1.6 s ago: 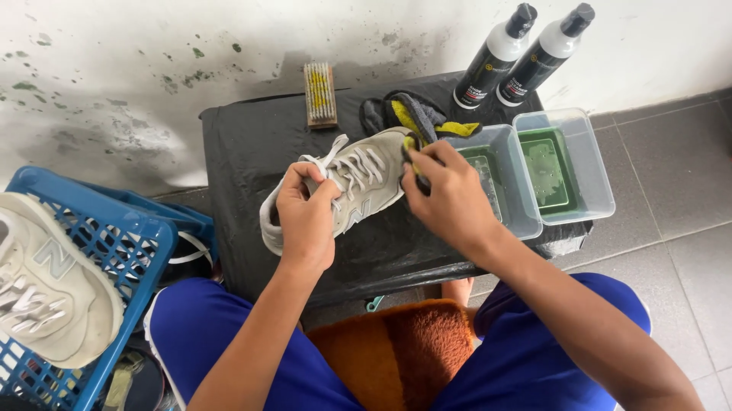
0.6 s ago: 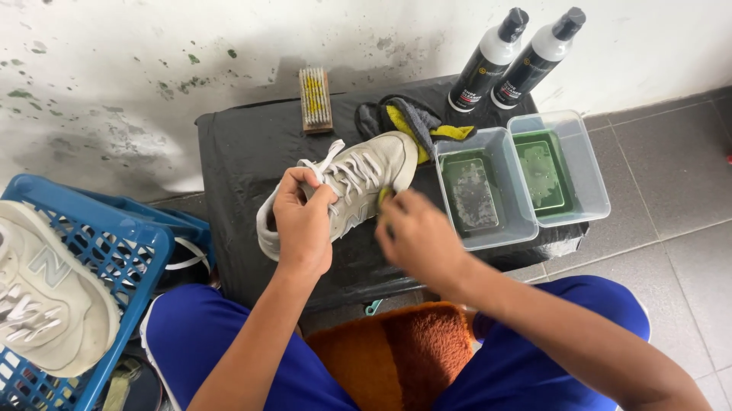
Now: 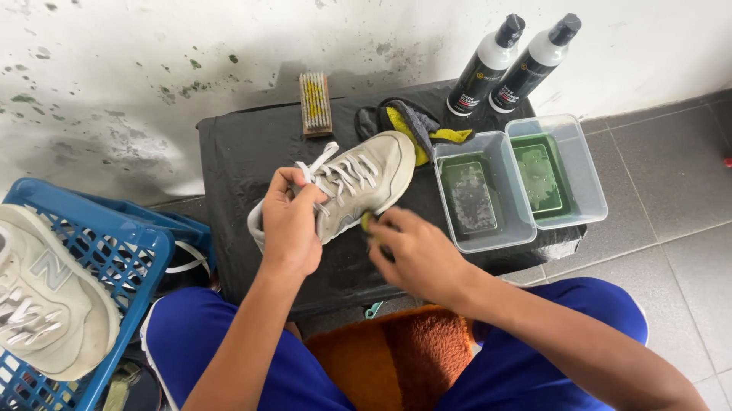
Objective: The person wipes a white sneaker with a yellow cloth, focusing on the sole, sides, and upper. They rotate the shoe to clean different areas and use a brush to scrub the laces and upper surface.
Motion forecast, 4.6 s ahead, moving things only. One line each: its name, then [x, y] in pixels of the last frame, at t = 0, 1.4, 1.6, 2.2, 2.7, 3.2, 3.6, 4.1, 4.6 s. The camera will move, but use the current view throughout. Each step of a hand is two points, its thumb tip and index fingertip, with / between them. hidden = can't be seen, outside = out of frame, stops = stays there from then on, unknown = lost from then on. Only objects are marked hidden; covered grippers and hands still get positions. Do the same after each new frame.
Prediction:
yellow and grey cloth: [371, 226] [415, 183] [377, 217] [369, 223] [410, 163] [396, 149] [386, 154] [381, 140] [364, 150]
left hand: [319, 189]/[303, 182] [322, 196]/[302, 184] [324, 196]/[304, 184] [322, 193]/[305, 182] [326, 197]/[308, 187] [328, 196]/[310, 186] [329, 198]/[312, 189] [329, 199]/[312, 190] [332, 198]/[317, 191]
right hand: [376, 238]/[372, 219] [412, 186]/[413, 168] [370, 230]/[371, 216] [363, 241]/[366, 226] [406, 167]/[408, 150] [396, 159]/[398, 143] [393, 157]/[390, 143] [385, 156]/[378, 151] [376, 159]/[371, 153]

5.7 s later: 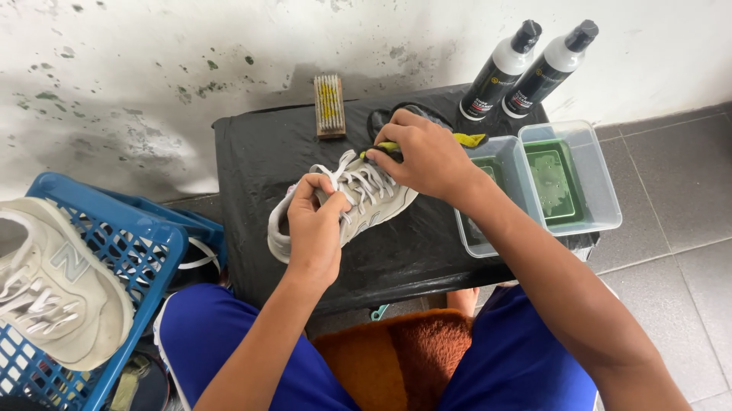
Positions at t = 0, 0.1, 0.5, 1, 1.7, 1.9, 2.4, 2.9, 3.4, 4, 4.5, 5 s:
off-white sneaker: [355, 196] [353, 198] [354, 198] [354, 198] [352, 195] [356, 194] [362, 223] [358, 230] [345, 210] [323, 198] [335, 183] [334, 186]
yellow and grey cloth: [383, 150] [376, 155] hidden hidden [458, 122] [436, 142] [395, 199] [408, 241] [447, 204] [407, 222] [438, 193] [451, 169]
left hand: [346, 198]/[332, 192] [346, 198]/[333, 192] [345, 200]/[331, 193] [344, 199]/[330, 192] [351, 205]/[321, 215] [346, 208]/[309, 199] [326, 201]/[306, 185] [326, 195]/[302, 176] [307, 177]/[283, 171] [279, 163]/[252, 168] [277, 169]/[260, 179] [292, 173]/[271, 179]
right hand: [370, 155]/[379, 148] [371, 158]/[368, 140] [401, 152]/[388, 150] [409, 146]/[397, 146] [444, 105]/[435, 91] [428, 118]/[416, 103] [382, 204]/[375, 191] [401, 259]/[400, 247] [419, 205]/[415, 191] [404, 253]/[386, 226] [426, 203]/[415, 181] [445, 150]/[446, 128]

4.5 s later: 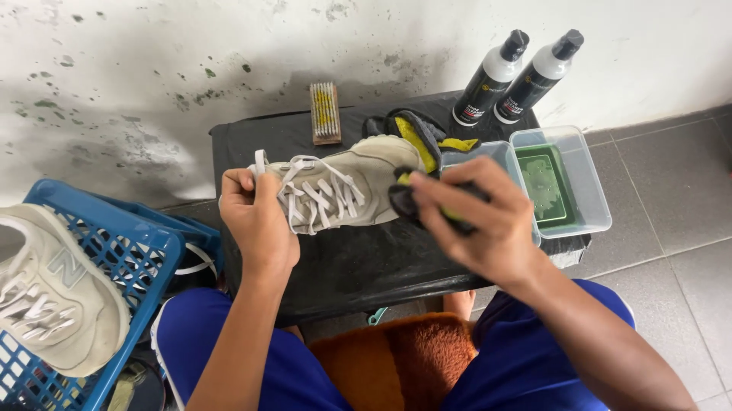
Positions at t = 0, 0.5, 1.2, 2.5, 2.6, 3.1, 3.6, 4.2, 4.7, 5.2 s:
off-white sneaker: [328, 190] [327, 193] [356, 258] [358, 251] [357, 251] [352, 248] [343, 253] [253, 220] [332, 226] [359, 223]
yellow and grey cloth: [429, 200] [436, 177] [399, 163] [425, 182] [406, 186] [373, 180] [393, 308] [308, 186] stops
yellow and grey cloth: [414, 132] [414, 132] [414, 132] [414, 132] [414, 132] [414, 132] [414, 132] [414, 132] [390, 122] [408, 135]
left hand: [271, 176]/[254, 187] [286, 180]/[265, 186] [344, 225]/[332, 206] [353, 203]/[337, 193] [352, 201]/[337, 191] [353, 200]/[337, 191] [340, 206]/[325, 193] [195, 176]/[176, 165] [299, 182]/[281, 174] [336, 188]/[325, 181]
right hand: [417, 210]/[406, 188] [435, 158]/[436, 136] [401, 150]/[404, 121] [420, 174]/[403, 159] [394, 172]/[393, 154] [376, 193]/[368, 166] [401, 297]/[375, 276] [364, 178]/[375, 132] [410, 111]/[423, 97] [433, 93]/[429, 87]

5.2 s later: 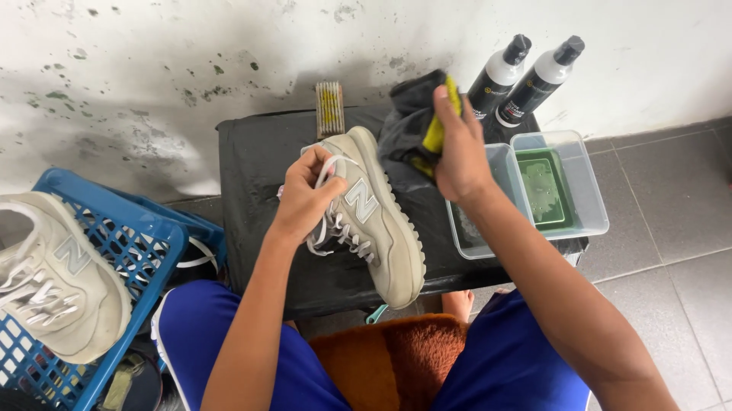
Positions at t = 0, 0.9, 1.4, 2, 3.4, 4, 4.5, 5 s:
yellow and grey cloth: [419, 128] [400, 150] [396, 210] [439, 237] [380, 290] [395, 269] [422, 128] [404, 160]
left hand: [345, 181]/[334, 174] [339, 172]/[343, 168] [344, 169]/[349, 169] [345, 170]/[352, 170] [343, 167]/[353, 159] [345, 169]/[355, 168] [350, 170]/[355, 171] [348, 167]/[356, 161]
right hand: [443, 89]/[439, 85] [402, 159]/[399, 120] [397, 231]/[393, 186] [423, 192]/[422, 186] [366, 318]/[398, 239] [403, 245]/[386, 231] [417, 140]/[437, 103] [391, 152]/[398, 158]

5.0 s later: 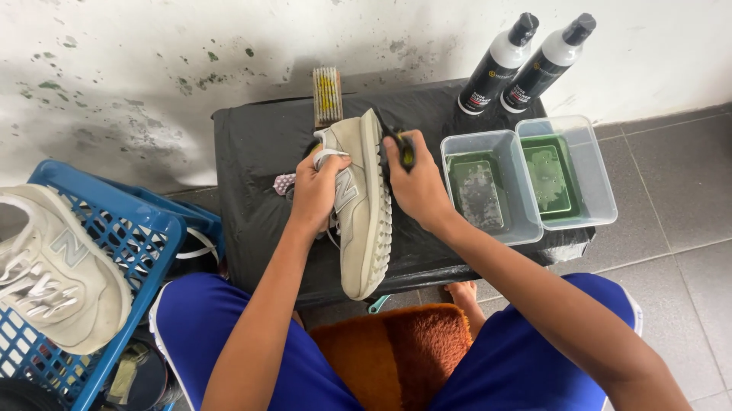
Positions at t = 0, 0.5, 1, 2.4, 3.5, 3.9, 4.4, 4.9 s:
yellow and grey cloth: [399, 148] [383, 273] [395, 140] [378, 277] [391, 151] [395, 228] [403, 192] [385, 257]
right hand: [388, 141]/[395, 147] [369, 275]/[383, 259] [377, 135]/[387, 127] [385, 302]/[384, 293] [392, 169]/[389, 118] [394, 246]/[395, 198] [398, 211]/[398, 170] [385, 289]/[384, 229]

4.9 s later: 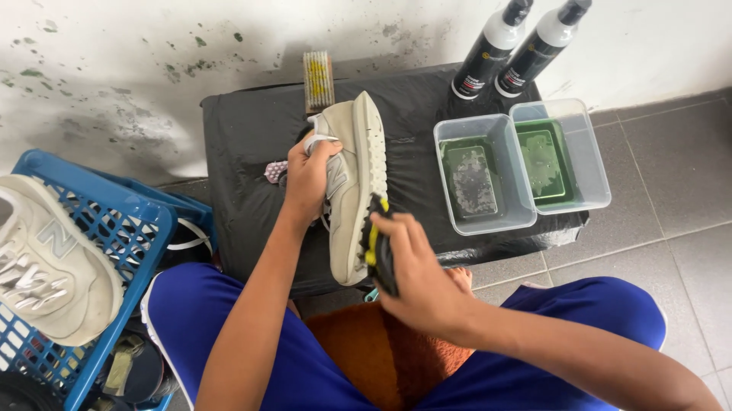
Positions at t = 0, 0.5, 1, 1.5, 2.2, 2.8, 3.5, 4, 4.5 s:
yellow and grey cloth: [380, 244] [374, 261] [395, 165] [396, 127] [387, 250] [399, 123] [388, 241] [357, 303] [391, 227]
right hand: [380, 277]/[378, 216] [355, 299]/[381, 232] [381, 211]/[398, 134] [390, 121]/[399, 108] [378, 257]/[390, 229] [392, 117]/[406, 90] [381, 258]/[391, 238] [386, 312]/[366, 286] [413, 228]/[390, 195]

